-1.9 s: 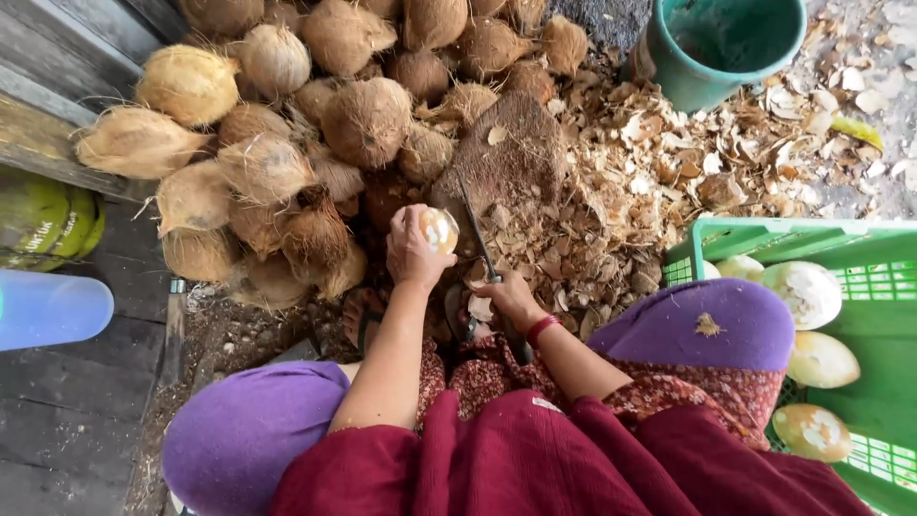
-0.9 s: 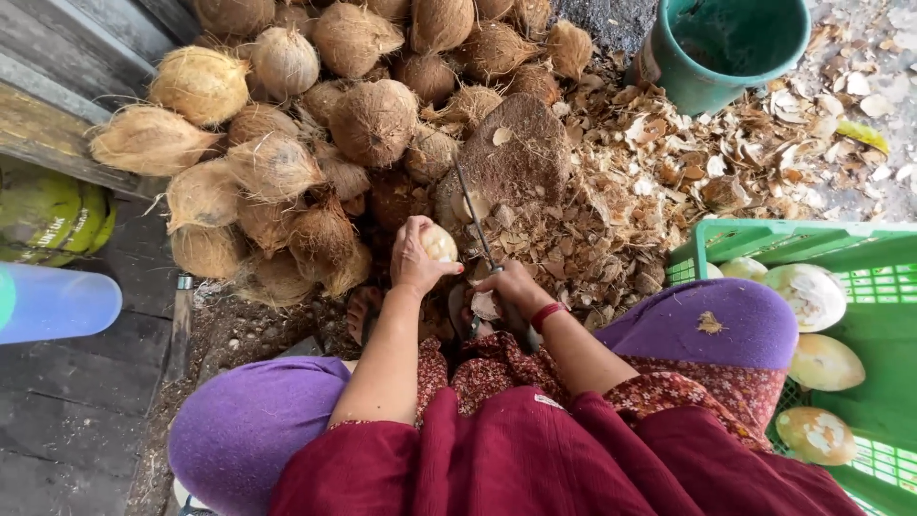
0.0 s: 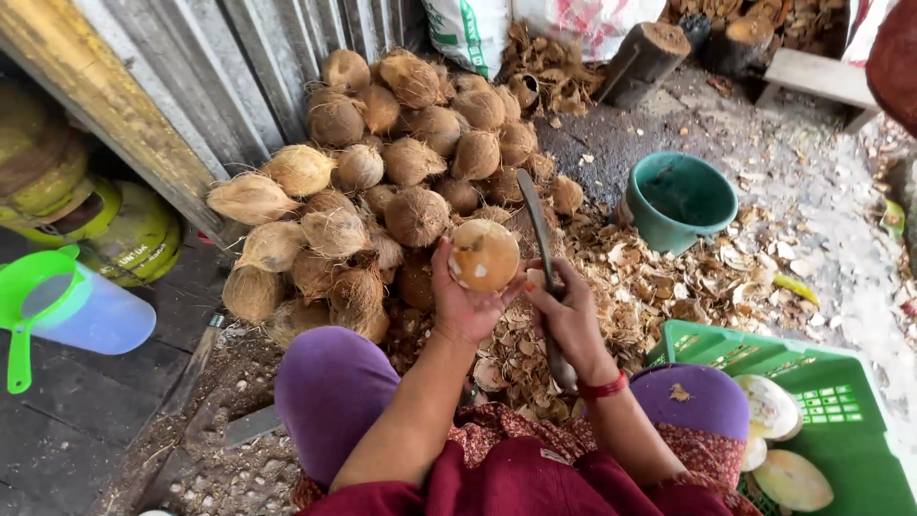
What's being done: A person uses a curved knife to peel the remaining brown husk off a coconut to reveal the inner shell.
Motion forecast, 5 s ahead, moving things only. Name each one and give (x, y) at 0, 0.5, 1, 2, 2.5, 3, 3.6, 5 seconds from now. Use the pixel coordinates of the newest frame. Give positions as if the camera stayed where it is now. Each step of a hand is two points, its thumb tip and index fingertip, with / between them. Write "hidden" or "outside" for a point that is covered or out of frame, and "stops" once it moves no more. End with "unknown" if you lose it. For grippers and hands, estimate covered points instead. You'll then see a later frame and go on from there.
dehusked tan coconut with white patches: (483, 255) (498, 259) (514, 210) (523, 229) stops
curved knife: (547, 272) (563, 288) (593, 311) (570, 271) (573, 252) (579, 272) (576, 256) (581, 259)
left hand: (441, 235)/(478, 237) (488, 227)/(497, 236) (474, 184)/(504, 187) (528, 199)/(509, 194) (536, 208)/(518, 194) (518, 206)/(511, 206) (497, 208)/(512, 205) (492, 210)/(511, 200)
right hand: (528, 286)/(528, 269) (542, 286)/(551, 261) (568, 332)/(569, 313) (562, 281)/(562, 302) (569, 271)/(566, 290) (570, 272)/(566, 297) stops

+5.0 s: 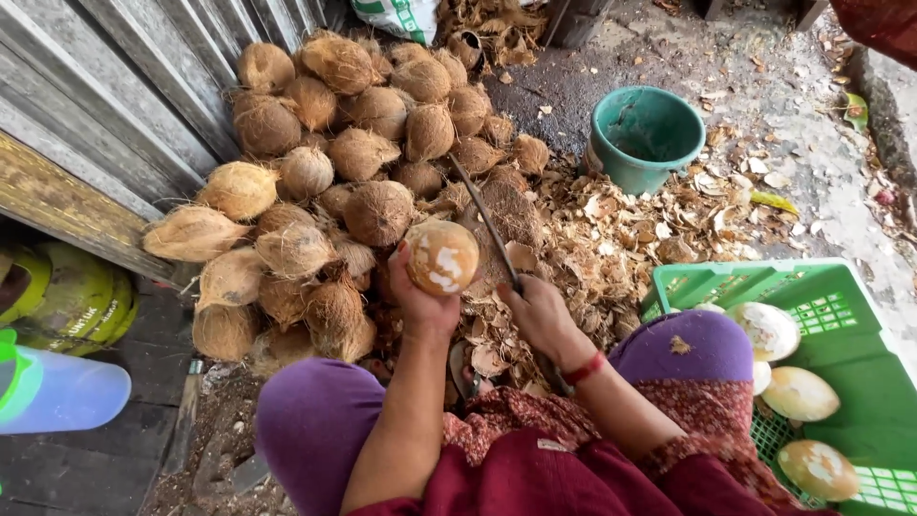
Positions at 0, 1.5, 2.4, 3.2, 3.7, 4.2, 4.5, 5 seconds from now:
curved knife: (506, 265) (504, 276) (503, 291) (512, 284) (511, 283) (502, 287) (512, 282) (498, 290)
left hand: (401, 242)/(419, 227) (428, 234)/(451, 237) (427, 233)/(443, 228) (444, 237)/(445, 227) (442, 238)/(444, 227) (440, 243)/(445, 227) (385, 247)/(426, 225) (408, 236)/(431, 228)
right hand: (494, 287)/(508, 308) (497, 299)/(504, 320) (496, 294)/(498, 318) (507, 304)/(507, 318) (499, 302)/(509, 323) (498, 304)/(504, 324) (502, 312)/(509, 329) (490, 310)/(501, 332)

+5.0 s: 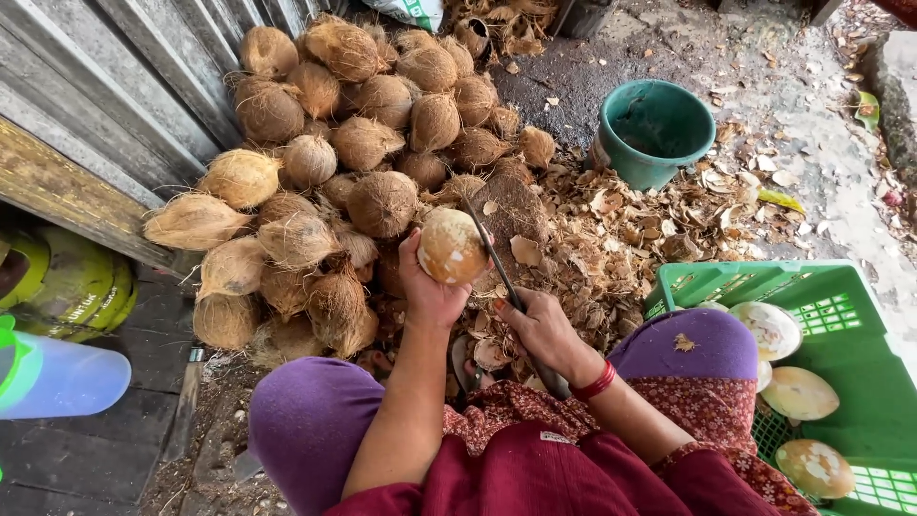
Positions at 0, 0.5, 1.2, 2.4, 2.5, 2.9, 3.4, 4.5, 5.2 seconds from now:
dehusked tan coconut with white patches: (453, 247) (473, 255) (466, 262) (466, 263) (463, 256) (458, 255) (457, 256) (458, 259) (465, 257)
curved knife: (506, 282) (520, 263) (509, 283) (503, 274) (484, 286) (487, 271) (487, 276) (489, 279) (508, 263)
left hand: (417, 226)/(440, 217) (451, 230)/(461, 212) (448, 243)/(450, 216) (442, 234)/(456, 228) (441, 234)/(450, 229) (439, 235)/(438, 231) (436, 236)/(436, 226) (434, 232)/(439, 230) (433, 234)/(454, 216)
right hand: (498, 302)/(508, 325) (513, 267)/(505, 298) (500, 292)/(509, 320) (493, 276)/(502, 310) (476, 303)/(500, 320) (487, 284)/(499, 313) (485, 292)/(498, 320) (492, 292)/(499, 325) (507, 262)/(499, 300)

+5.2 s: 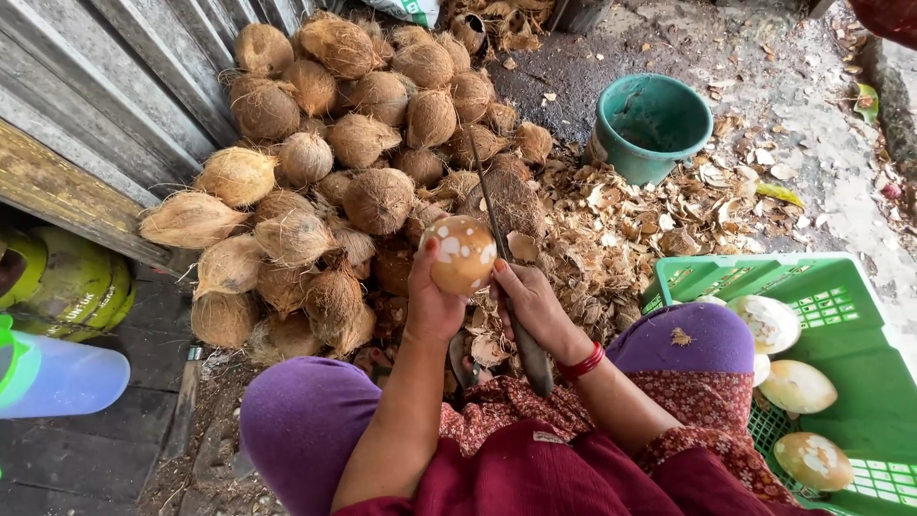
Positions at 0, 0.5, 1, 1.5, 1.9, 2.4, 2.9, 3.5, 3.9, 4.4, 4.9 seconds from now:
dehusked tan coconut with white patches: (460, 255) (447, 250) (463, 251) (462, 253) (423, 237) (456, 252) (448, 257) (442, 255) (441, 255) (422, 252) (476, 238)
curved knife: (503, 261) (498, 272) (506, 246) (498, 263) (506, 278) (488, 270) (488, 274) (501, 267) (508, 271) (491, 266) (544, 258)
left hand: (427, 233)/(449, 215) (450, 232)/(433, 208) (435, 242)/(401, 187) (432, 225)/(453, 229) (377, 231)/(421, 216) (426, 230)/(430, 228) (429, 234)/(421, 227) (423, 230)/(419, 220) (422, 232)/(418, 216) (386, 244)/(400, 229) (426, 235)/(457, 223)
right hand: (502, 260)/(494, 298) (488, 287)/(496, 313) (515, 241)/(500, 302) (488, 277)/(496, 303) (500, 281)/(500, 307) (484, 279)/(490, 302) (482, 285)/(488, 312) (498, 271)/(494, 307) (506, 278)/(502, 313) (486, 281)/(490, 302) (543, 270)/(528, 300)

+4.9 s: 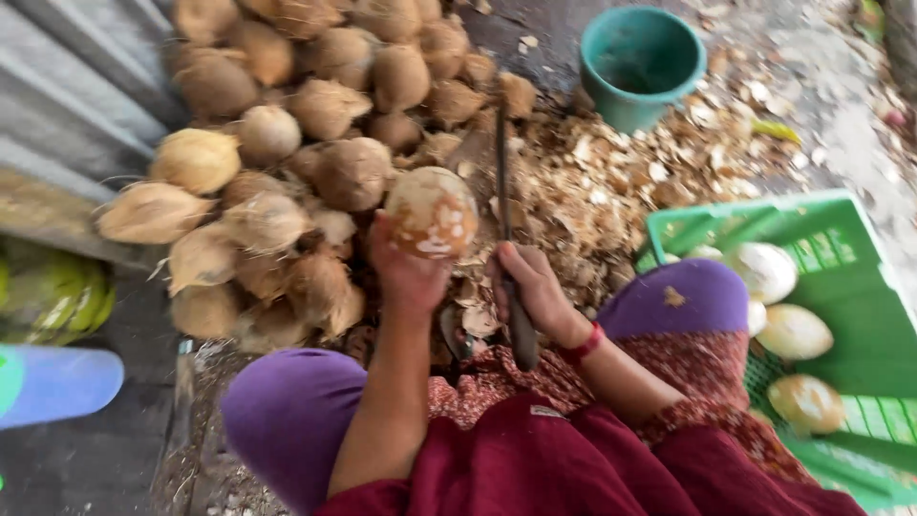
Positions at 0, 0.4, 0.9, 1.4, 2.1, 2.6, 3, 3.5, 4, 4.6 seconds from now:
dehusked tan coconut with white patches: (430, 214) (426, 226) (409, 241) (435, 215) (351, 205) (385, 244) (405, 265) (436, 271) (418, 265) (415, 259)
curved knife: (504, 229) (459, 255) (459, 247) (492, 282) (448, 250) (448, 275) (457, 269) (485, 233) (480, 262) (458, 260)
left hand: (374, 217)/(408, 198) (387, 213)/(408, 206) (372, 216)/(386, 210) (399, 216)/(401, 186) (283, 211)/(322, 177) (334, 225)/(360, 197) (362, 234)/(389, 209) (383, 248)/(419, 218) (380, 235)/(396, 223) (372, 245)/(418, 225)
right hand: (504, 243)/(492, 275) (454, 269)/(464, 284) (452, 265)/(461, 281) (479, 263)/(465, 266) (440, 286)/(420, 261) (434, 287)/(433, 302) (463, 246)/(444, 305) (480, 231)/(461, 251) (468, 272)/(471, 240) (445, 279)/(443, 224)

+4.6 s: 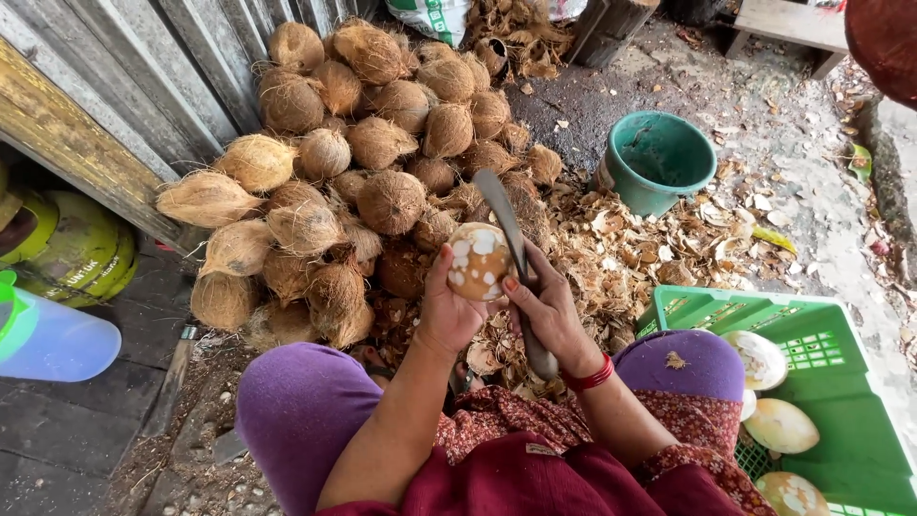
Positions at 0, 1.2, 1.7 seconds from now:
curved knife: (519, 267) (524, 278) (506, 286)
left hand: (447, 238)/(485, 234) (465, 245)/(474, 224) (451, 245)/(462, 237)

